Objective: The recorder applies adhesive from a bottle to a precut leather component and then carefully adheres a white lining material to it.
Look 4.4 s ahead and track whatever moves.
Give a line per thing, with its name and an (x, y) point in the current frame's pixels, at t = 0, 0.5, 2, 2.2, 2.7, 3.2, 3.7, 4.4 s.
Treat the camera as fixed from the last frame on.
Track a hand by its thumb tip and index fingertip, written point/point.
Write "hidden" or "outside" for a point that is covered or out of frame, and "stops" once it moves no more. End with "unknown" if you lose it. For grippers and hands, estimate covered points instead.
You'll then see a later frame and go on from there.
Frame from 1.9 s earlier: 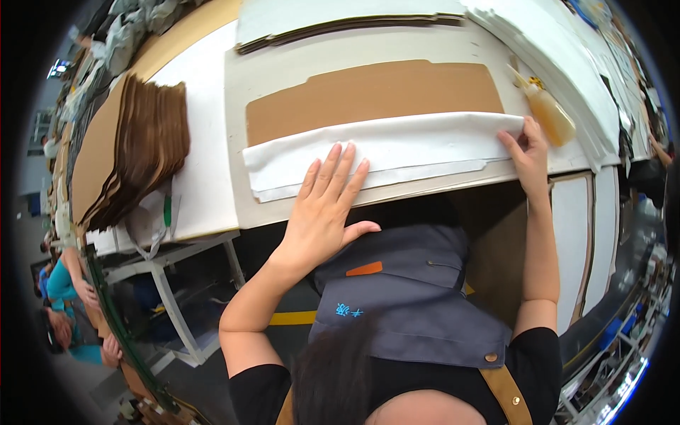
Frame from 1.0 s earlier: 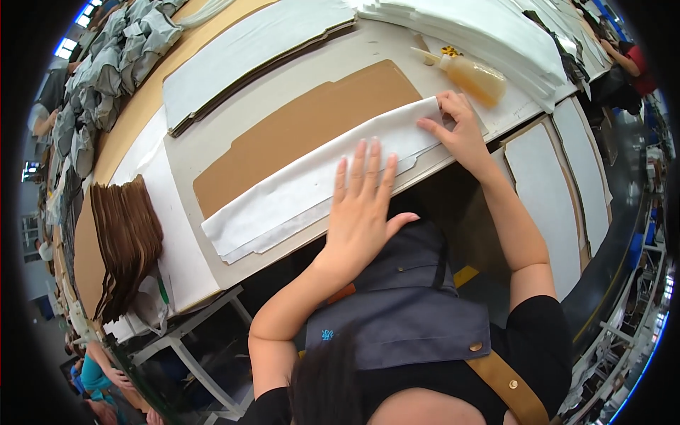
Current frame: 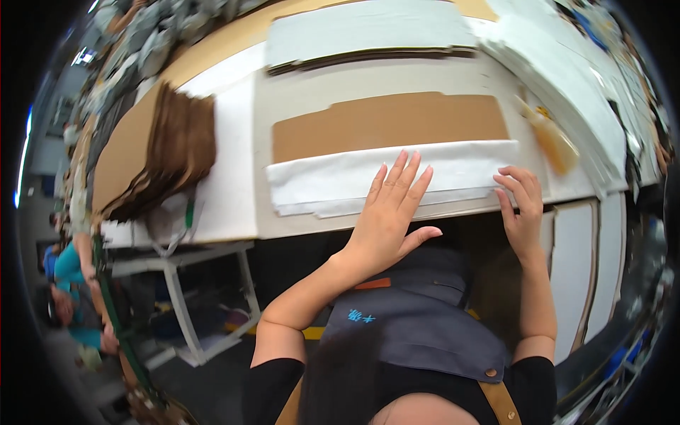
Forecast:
white lining sheet: (391, 175) (391, 174) (387, 160) (387, 160) (394, 153) stops
left hand: (436, 232)/(431, 169) (328, 229)/(292, 183) (288, 137)/(279, 136) (285, 137)/(278, 131) (382, 184)/(381, 126) (364, 185)/(354, 123) (315, 179)/(292, 133) (369, 151)/(359, 108)
right hand: (501, 189)/(502, 178) (448, 185)/(445, 178) (447, 110)/(451, 107) (447, 111)/(450, 106) (403, 166)/(399, 118) (424, 161)/(435, 104) (464, 154)/(491, 108) (412, 154)/(421, 103)

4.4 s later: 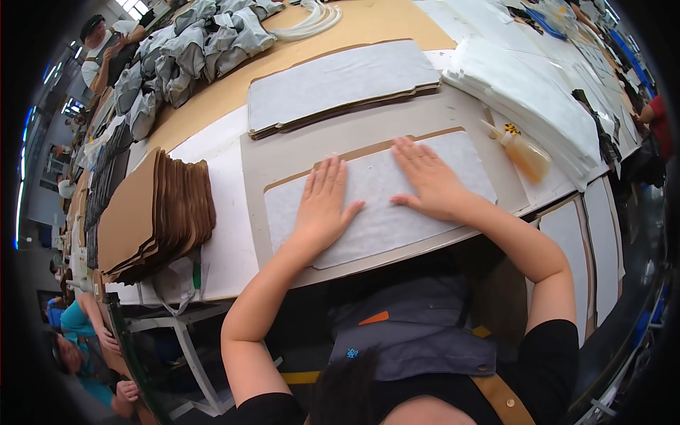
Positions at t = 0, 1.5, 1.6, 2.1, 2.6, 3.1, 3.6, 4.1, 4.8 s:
white lining sheet: (377, 199) (377, 199) (377, 199) (377, 199) (371, 202) (348, 204) (332, 80) (342, 81) (338, 82)
brown precut leather panel: (375, 190) (375, 190) (375, 190) (375, 190) (370, 196) (345, 197) (330, 74) (340, 77) (337, 79)
left hand: (355, 201)/(341, 162) (324, 279)/(289, 243) (303, 275)/(274, 241) (243, 226)/(256, 211) (272, 204)/(265, 212) (199, 232)/(203, 226) (225, 98)/(226, 109) (257, 94)/(257, 97) (287, 91)/(289, 86)
right hand: (394, 197)/(396, 148) (472, 225)/(487, 181) (484, 210)/(500, 167) (497, 162)/(492, 149) (488, 165)/(484, 146) (458, 171)/(462, 154) (437, 43)/(439, 47) (424, 49)/(425, 47) (406, 36)/(359, 49)

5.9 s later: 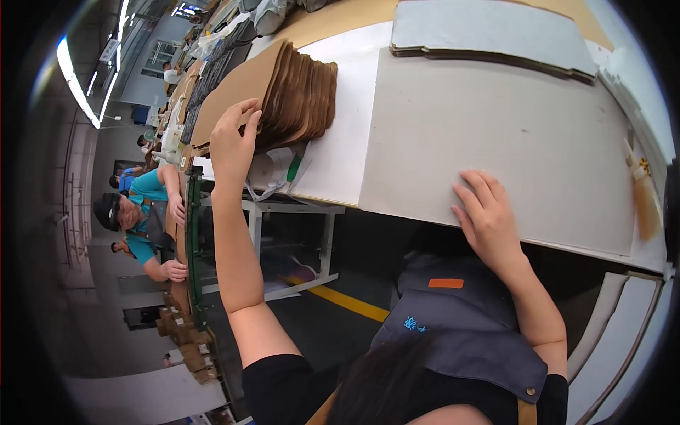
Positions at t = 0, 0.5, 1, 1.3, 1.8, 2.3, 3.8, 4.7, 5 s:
brown precut leather panel: (236, 93) (237, 91) (238, 90) (236, 92) (236, 95) (319, 118) (495, 162) (498, 169) (498, 169)
squeeze bottle of amber glue: (646, 204) (646, 204) (646, 204) (646, 204) (646, 204) (646, 204) (646, 204) (648, 205) (666, 219)
left hand: (257, 113)/(253, 104) (259, 116)/(254, 110) (249, 118)/(247, 111) (252, 113)/(250, 105) (249, 113)/(250, 95) (362, 240)/(344, 216) (390, 161)/(376, 133) (397, 90)/(427, 91) (437, 104)/(434, 91)

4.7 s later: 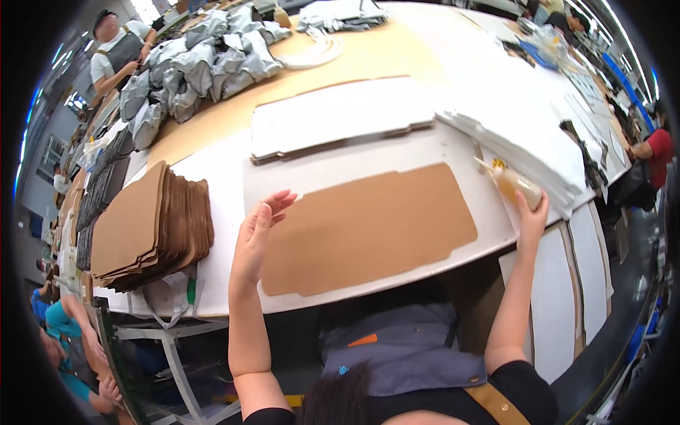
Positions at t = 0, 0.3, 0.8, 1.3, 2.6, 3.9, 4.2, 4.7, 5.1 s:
squeeze bottle of amber glue: (516, 186) (538, 183) (520, 190) (502, 192) (491, 191) (378, 212) (342, 219) (293, 227) (295, 190)
left hand: (263, 202)/(287, 194) (298, 200)/(294, 188) (311, 196)/(304, 195) (294, 186)/(293, 182) (217, 191)/(219, 186) (219, 187)/(220, 182) (215, 184)/(216, 180) stops
right hand: (519, 192)/(538, 186) (552, 190)/(551, 179) (530, 193)/(542, 182) (506, 194)/(525, 181) (493, 195)/(516, 176) (375, 224)/(399, 189) (340, 231)/(358, 195) (293, 241)/(294, 205) (296, 188)/(310, 152)

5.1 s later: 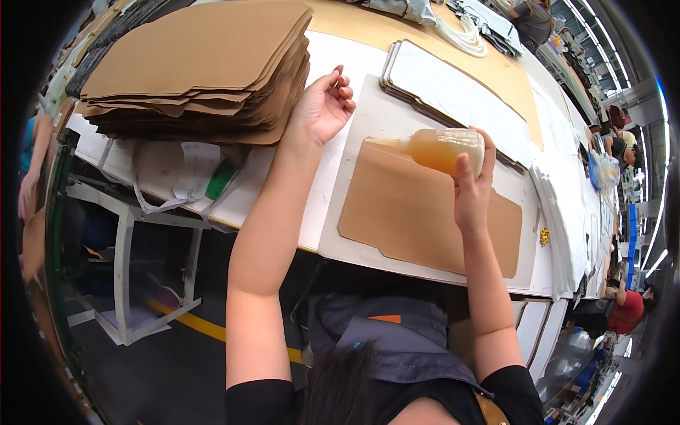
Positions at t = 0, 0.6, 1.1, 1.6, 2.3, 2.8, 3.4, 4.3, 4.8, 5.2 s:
squeeze bottle of amber glue: (444, 150) (437, 145) (423, 193) (520, 217) (528, 235) (525, 239) (533, 245) (573, 241) (558, 212) (558, 211)
left hand: (339, 71)/(342, 69) (337, 73)/(342, 71) (339, 73)/(341, 70) (342, 87)/(347, 81) (282, 185)/(284, 168) (270, 193)/(277, 168) (260, 178)/(266, 169) (235, 192)/(248, 180) (230, 203)/(243, 191) (230, 202)/(243, 190)
right hand: (460, 152)/(477, 130) (449, 146)/(460, 117) (437, 201)/(446, 158) (534, 223)/(522, 202) (543, 245)/(530, 226) (541, 251)/(528, 231) (545, 259)/(538, 237) (591, 249)/(583, 233) (572, 215)/(570, 201) (571, 214)/(569, 200)

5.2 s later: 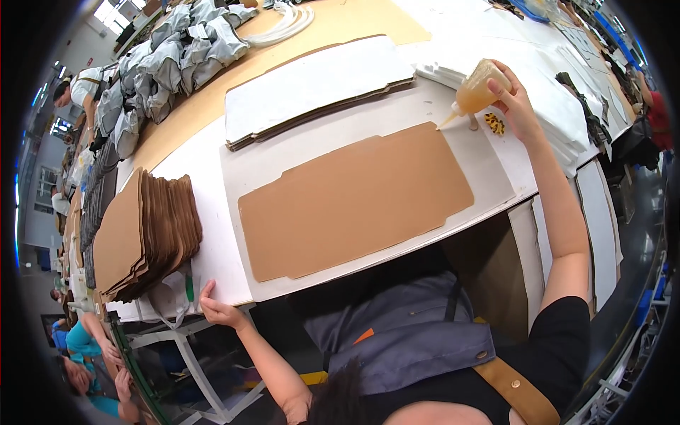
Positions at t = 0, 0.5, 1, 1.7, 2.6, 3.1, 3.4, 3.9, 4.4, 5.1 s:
squeeze bottle of amber glue: (480, 88) (483, 89) (495, 108) (538, 169) (516, 234) (500, 252) (482, 264) (435, 280) (373, 296) (409, 273)
right hand: (491, 79)/(487, 64) (494, 80)/(489, 65) (507, 97)/(498, 81) (561, 164)/(546, 146) (522, 244)/(546, 225) (503, 264)/(535, 237) (480, 284)/(520, 248) (428, 307)/(473, 264) (370, 324)/(402, 284) (416, 299)/(448, 246)

